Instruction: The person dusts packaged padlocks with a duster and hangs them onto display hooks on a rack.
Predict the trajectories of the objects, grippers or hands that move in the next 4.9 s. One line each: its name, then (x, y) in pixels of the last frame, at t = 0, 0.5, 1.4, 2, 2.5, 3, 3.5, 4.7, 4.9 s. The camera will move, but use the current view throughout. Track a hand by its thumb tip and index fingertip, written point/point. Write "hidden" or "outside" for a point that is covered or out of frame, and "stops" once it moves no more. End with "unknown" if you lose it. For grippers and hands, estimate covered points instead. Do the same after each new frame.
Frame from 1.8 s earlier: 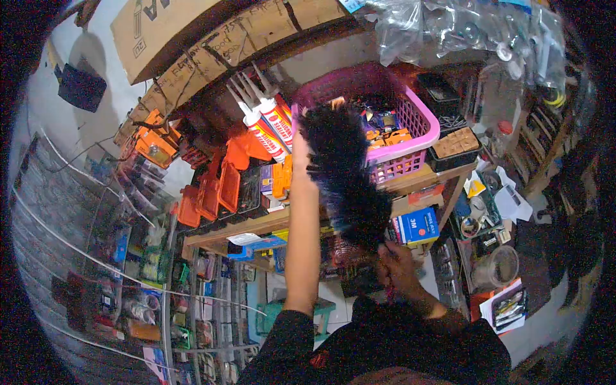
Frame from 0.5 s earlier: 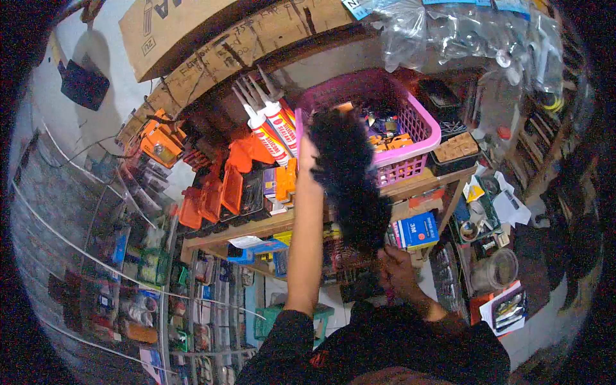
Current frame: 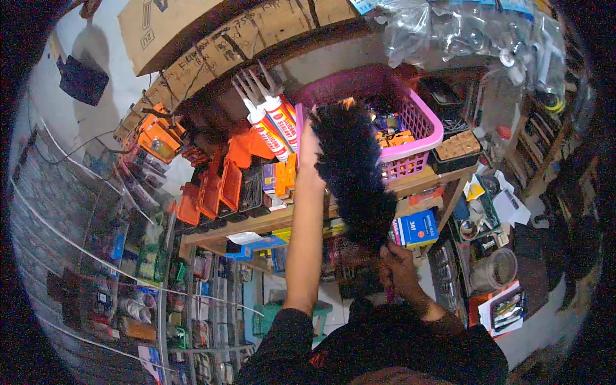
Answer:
black feather duster with pink handle: (357, 181) (354, 183) (356, 181) (355, 177) (396, 166) (354, 172) (349, 176) (364, 158) (349, 163)
brass padlock on orange card: hidden hidden (345, 103) (341, 114) (338, 124) hidden hidden (321, 131) hidden
right hand: (382, 251)/(384, 263) (381, 252)/(384, 262) (386, 245)/(389, 256) (392, 244)/(397, 253) (406, 236)/(407, 245) (393, 233)/(393, 243) (390, 233)/(387, 241) (383, 229)/(383, 243) (378, 231)/(380, 246)

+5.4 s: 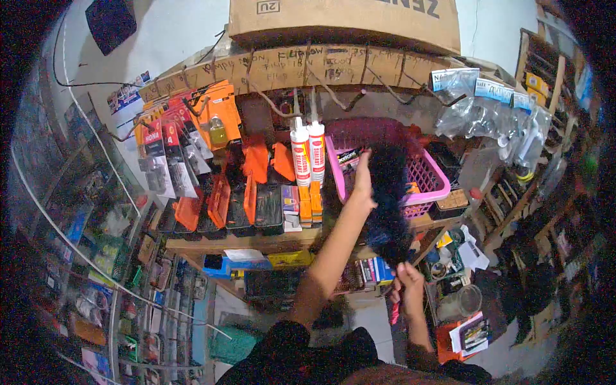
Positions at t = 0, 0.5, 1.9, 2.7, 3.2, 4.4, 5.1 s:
black feather duster with pink handle: (389, 212) (387, 208) (401, 207) (396, 207) (424, 171) (366, 178) (366, 178)
brass padlock on orange card: hidden hidden hidden hidden (365, 168) (312, 162) (210, 144)
left hand: (373, 147)/(396, 151) (375, 149)/(396, 152) (358, 149)/(398, 153) (361, 149)/(396, 151) (335, 158)/(359, 150) (310, 165)/(303, 155) (193, 154)/(196, 143)
right hand: (401, 265)/(399, 276) (401, 261)/(400, 273) (418, 261)/(419, 271) (425, 258)/(423, 263) (439, 208)/(438, 197) (335, 168)/(331, 164) (230, 143)/(227, 148)

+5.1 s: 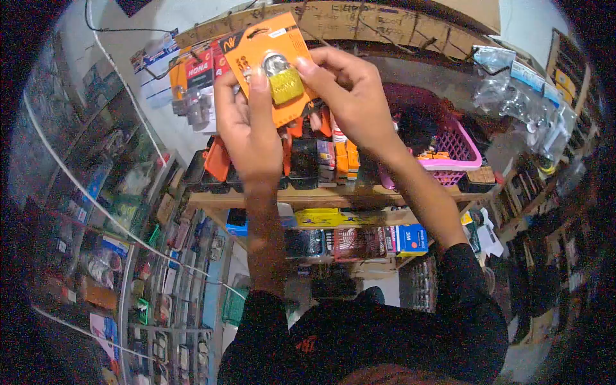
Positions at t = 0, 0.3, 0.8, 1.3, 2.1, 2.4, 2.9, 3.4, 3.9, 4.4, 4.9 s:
black feather duster with pink handle: (414, 135) (414, 135) (414, 135) (414, 135) (454, 129) (466, 126) (473, 122) (473, 122) (471, 121) (468, 116) (465, 119)
brass padlock on orange card: (271, 71) (258, 69) (263, 69) (265, 63) (257, 63) stops
brass padlock on orange card: hidden hidden hidden hidden hidden hidden hidden hidden (418, 144) (410, 129) (415, 124)
left hand: (257, 74)/(258, 67) (241, 69)/(249, 71) (317, 127)/(295, 111) (347, 135)/(330, 121) (407, 140)/(403, 136) (434, 144)/(429, 139) (408, 156)/(411, 144) (407, 167)/(413, 151) (417, 152)/(423, 135) (416, 132)/(406, 123) (418, 127)/(416, 114)
right hand: (303, 65)/(293, 74) (280, 61)/(272, 71) (278, 64)/(275, 78) (279, 63)/(288, 74) (424, 154)/(418, 156) (467, 116)/(457, 135) (477, 118)/(466, 131) (473, 122)/(466, 133) (470, 122)/(463, 134) stops

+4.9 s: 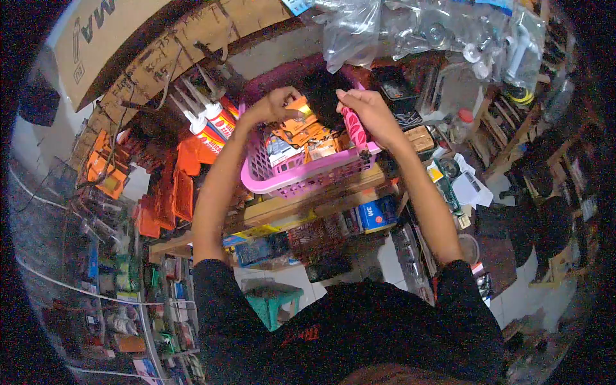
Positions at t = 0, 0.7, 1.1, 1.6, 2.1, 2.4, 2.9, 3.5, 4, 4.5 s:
black feather duster with pink handle: (329, 94) (316, 102) (307, 105) (300, 108) (323, 107) (298, 147) (252, 288) (228, 313) (225, 314) (225, 337)
brass padlock on orange card: (297, 113) (248, 224) (310, 307) (311, 306) (256, 278) (212, 296) (197, 316) (178, 338) (160, 329) (167, 340)
left hand: (300, 116)/(297, 100) (249, 237)/(230, 213) (308, 314)/(321, 287) (299, 316)/(323, 290) (238, 276)/(259, 263) (198, 307)/(204, 284) (188, 327)/(187, 304) (176, 348)/(172, 322) (161, 344)/(157, 319) (167, 353)/(159, 333)
right hand: (340, 95)/(341, 113) (337, 97)/(339, 114) (333, 101)/(339, 116) (329, 111)/(336, 119) (355, 110)/(358, 95) (338, 220)/(345, 171) (313, 294)/(295, 282) (275, 309)/(272, 306) (281, 302)/(273, 297) (267, 317)/(266, 314)

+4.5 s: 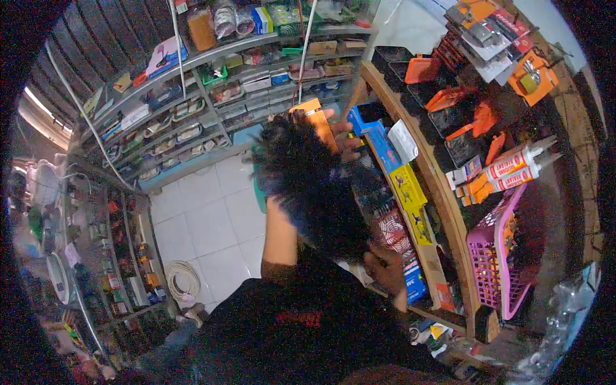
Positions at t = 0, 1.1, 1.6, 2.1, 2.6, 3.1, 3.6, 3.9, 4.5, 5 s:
black feather duster with pink handle: (313, 193) (371, 157) (357, 144) (360, 147) (360, 149) (357, 155) (362, 163) (361, 147) (344, 155) (346, 179)
brass padlock on orange card: (315, 122) (338, 99) (327, 97) (339, 96) (344, 96) (351, 89) (364, 90) (350, 92) (361, 90) (354, 97)
left hand: (282, 118)/(324, 106) (325, 84)/(362, 85) (313, 78)/(342, 75) (338, 81)/(371, 84) (334, 75)/(378, 80) (336, 78)/(363, 82) (347, 75)/(383, 84) (345, 79)/(373, 85) (342, 77)/(382, 88) (329, 78)/(373, 79)
right hand: (369, 253)/(368, 248) (373, 234)/(368, 242) (359, 228)/(362, 221) (361, 230)/(365, 219) (366, 226)/(369, 217) (358, 231)/(363, 225) (363, 222)/(364, 223) (360, 224)/(361, 222) (355, 227)/(359, 221) (355, 237)/(353, 237)

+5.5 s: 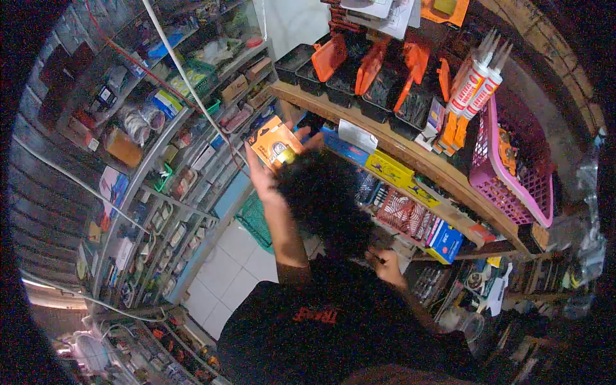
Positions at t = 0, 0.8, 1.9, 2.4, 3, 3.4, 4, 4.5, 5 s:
black feather duster with pink handle: (325, 202) (314, 190) (424, 94) (422, 106) stops
brass padlock on orange card: (275, 145) (287, 128) (279, 157) (317, 157) (428, 24) outside outside outside outside
left hand: (244, 144)/(284, 121) (273, 142)/(297, 127) (251, 149)/(288, 127) (300, 141)/(351, 133) (476, 28)/(481, 39) (451, 10)/(450, 16) (432, 188)/(443, 152) (304, 232)/(305, 232) (293, 264)/(292, 265)
right hand: (369, 253)/(371, 256) (363, 244)/(362, 239) (418, 133)/(434, 112) (430, 162)/(459, 143) (493, 78)/(477, 62) (469, 24)/(454, 18) (458, 25)/(444, 31) (513, 132)/(516, 132) (507, 152)/(512, 151)

